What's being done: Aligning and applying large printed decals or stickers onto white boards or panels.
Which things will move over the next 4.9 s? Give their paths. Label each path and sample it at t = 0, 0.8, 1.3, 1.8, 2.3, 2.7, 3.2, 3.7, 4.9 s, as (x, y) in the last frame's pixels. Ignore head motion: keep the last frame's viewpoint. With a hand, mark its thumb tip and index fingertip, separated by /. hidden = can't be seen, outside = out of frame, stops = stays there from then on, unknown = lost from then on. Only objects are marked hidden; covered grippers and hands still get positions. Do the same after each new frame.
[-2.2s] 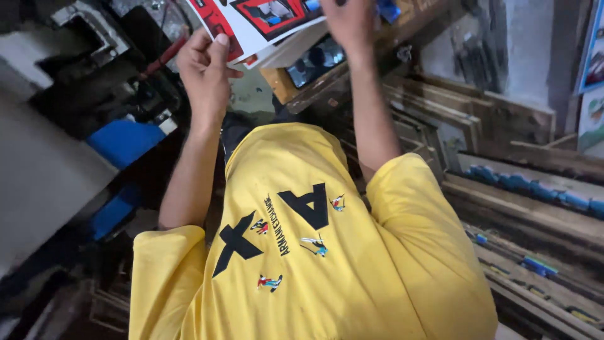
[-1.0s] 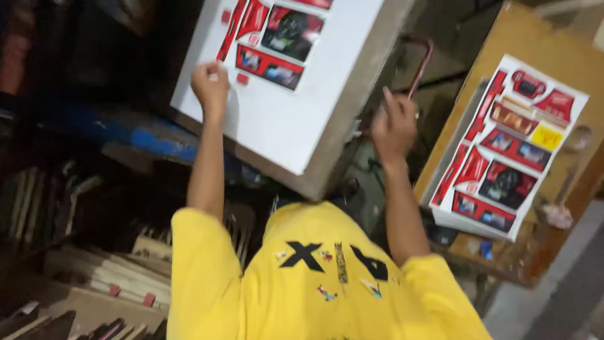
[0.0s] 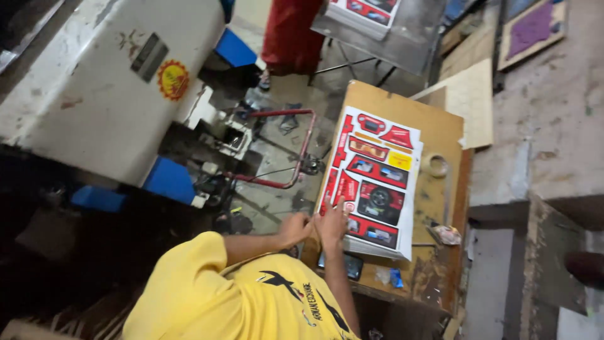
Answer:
red car decal sheet: (375, 178) (251, 132) (189, 114) hidden hidden hidden (174, 142) hidden hidden
red car decal sheet: hidden (314, 198) (314, 198) (314, 198) (314, 198) (316, 215) (256, 173) (233, 148) hidden
red car decal sheet: hidden hidden hidden hidden hidden hidden (345, 211) (345, 211) (281, 174)
left hand: (313, 223)/(310, 224) (218, 171)/(219, 174) (156, 141)/(146, 146) (172, 183)/(174, 184) (285, 241)/(286, 243) (285, 207)/(286, 215) (210, 182)/(214, 192) (179, 163)/(173, 168) (229, 225)/(224, 228)
right hand: (317, 214)/(330, 196) (291, 196)/(295, 185) (219, 153)/(221, 142) (289, 222)/(305, 208) (297, 225)/(304, 215) unknown

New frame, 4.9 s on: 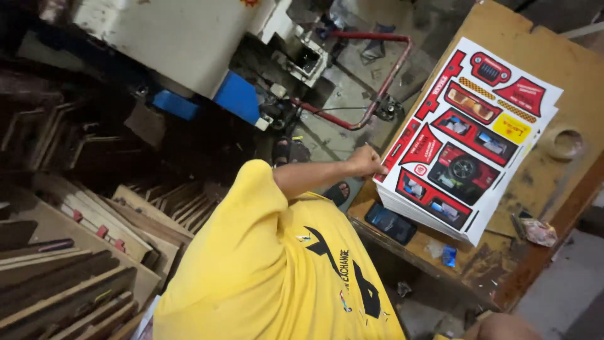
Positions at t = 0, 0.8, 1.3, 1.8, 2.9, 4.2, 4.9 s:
red car decal sheet: (470, 137) (448, 110) (393, 64) hidden hidden hidden hidden
red car decal sheet: hidden (529, 231) (529, 231) (529, 231) (507, 249) hidden hidden
left hand: (386, 169)/(377, 168) (376, 111)/(376, 116) (328, 47)/(319, 48) (347, 106)/(347, 112) (474, 212)/(471, 207) (389, 163)/(387, 160) (441, 221)/(436, 224)
right hand: (425, 200)/(442, 193) (416, 177)/(411, 161) (412, 99)/(441, 82) (435, 181)/(457, 177) unknown

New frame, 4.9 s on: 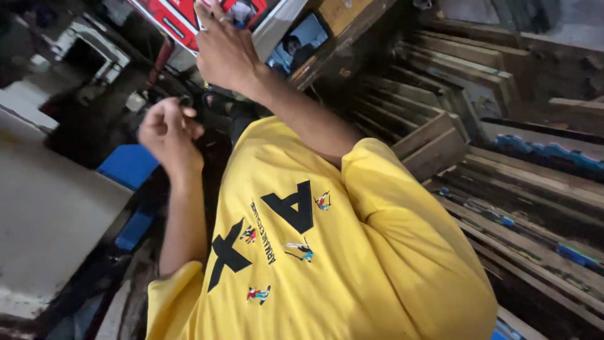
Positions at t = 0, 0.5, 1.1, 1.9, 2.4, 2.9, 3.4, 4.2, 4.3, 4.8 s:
red car decal sheet: (193, 15) (149, 61) (60, 92) hidden hidden hidden hidden hidden hidden hidden
red car decal sheet: hidden hidden outside outside outside (203, 9) (62, 68) outside hidden hidden
left hand: (175, 105)/(185, 106) (127, 72)/(139, 71) (83, 121)/(91, 125) (113, 162)/(123, 161) (245, 66)/(250, 63) (157, 48)/(162, 35) (89, 122)/(104, 125) (20, 212)/(10, 211) (81, 167)/(90, 167) (209, 76)/(215, 75)

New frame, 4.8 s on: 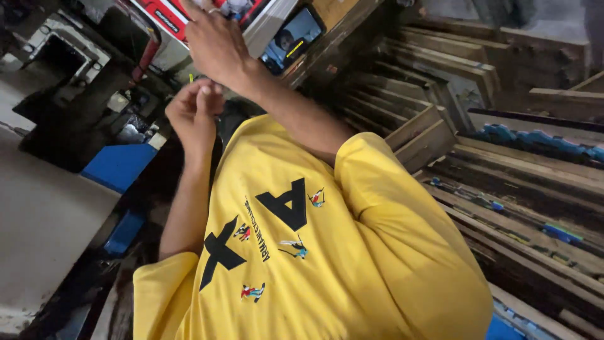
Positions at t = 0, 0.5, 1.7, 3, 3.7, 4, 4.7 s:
red car decal sheet: (189, 13) (175, 38) outside hidden hidden hidden hidden
red car decal sheet: hidden hidden outside outside (46, 21) (59, 36) hidden
left hand: (207, 87)/(213, 87) (136, 57)/(140, 43) outside (129, 29)/(146, 35) (41, 82)/(53, 88) (56, 106)/(54, 113) (200, 61)/(202, 63)
right hand: (193, 46)/(194, 34) outside (121, 38)/(67, 14) unknown

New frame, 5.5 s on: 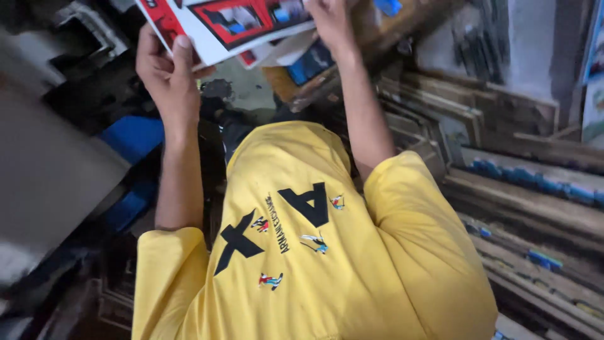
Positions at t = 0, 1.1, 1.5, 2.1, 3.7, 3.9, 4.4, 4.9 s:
red car decal sheet: (231, 24) (23, 71) hidden hidden hidden hidden hidden hidden
red car decal sheet: hidden outside outside (260, 27) hidden hidden hidden hidden
left hand: (176, 33)/(174, 21) (1, 130)/outside (190, 113)/(198, 116) (238, 55)/(246, 53) (120, 145)/(140, 143) (234, 327)/(341, 275) (256, 57)/(261, 71) outside
right hand: outside (149, 31)/(122, 20) (265, 40)/outside (260, 41)/(263, 8) outside (295, 7)/outside (260, 28)/(261, 20) outside

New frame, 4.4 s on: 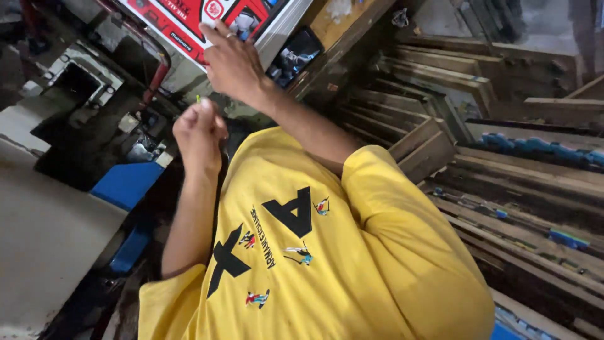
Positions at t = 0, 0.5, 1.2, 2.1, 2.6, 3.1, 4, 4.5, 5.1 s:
red car decal sheet: (203, 19) (178, 34) outside hidden hidden hidden hidden hidden hidden
red car decal sheet: hidden hidden outside outside outside outside (218, 10) (213, 8) (190, 27)
left hand: (207, 101)/(217, 111) (150, 64)/(158, 58) (45, 131)/(52, 131) (217, 83)/(214, 77) (221, 37)/(231, 36) (219, 9)/(219, 21) (219, 25)/(209, 34) (172, 8)/(177, 26) (151, 74)/(153, 78)
right hand: (214, 69)/(213, 61) outside (95, 68)/(66, 45) (246, 17)/outside (227, 31)/(213, 5) unknown

